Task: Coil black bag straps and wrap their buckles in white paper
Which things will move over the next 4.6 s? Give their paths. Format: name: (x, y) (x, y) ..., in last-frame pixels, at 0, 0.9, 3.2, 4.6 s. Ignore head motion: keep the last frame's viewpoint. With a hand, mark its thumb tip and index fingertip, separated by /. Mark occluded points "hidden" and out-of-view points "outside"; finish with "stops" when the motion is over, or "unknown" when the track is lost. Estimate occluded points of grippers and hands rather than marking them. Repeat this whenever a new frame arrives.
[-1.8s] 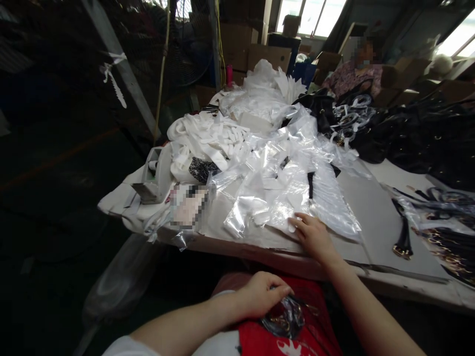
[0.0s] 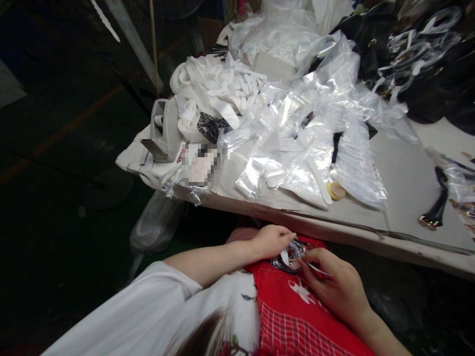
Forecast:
coiled black strap in clear plastic: (288, 257) (297, 266) hidden hidden
white paper strip: (295, 257) (305, 258) hidden hidden
left hand: (296, 236)/(296, 242) (307, 247)/(303, 254) (303, 218)/(295, 223) (324, 241)/(310, 242)
right hand: (306, 263)/(305, 265) (306, 244)/(306, 247) unknown

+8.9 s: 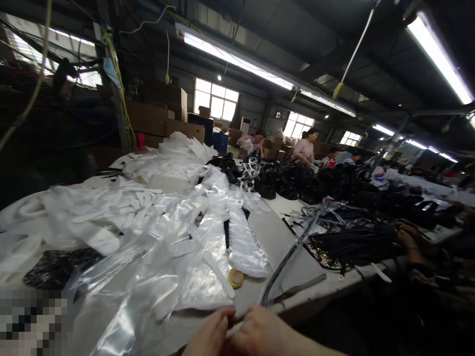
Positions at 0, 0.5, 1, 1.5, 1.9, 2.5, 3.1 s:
long black strap in clear sleeve: (289, 255) (294, 265) outside outside outside outside (235, 323)
right hand: (234, 352)/(234, 353) (249, 351)/(241, 338) outside outside outside outside outside

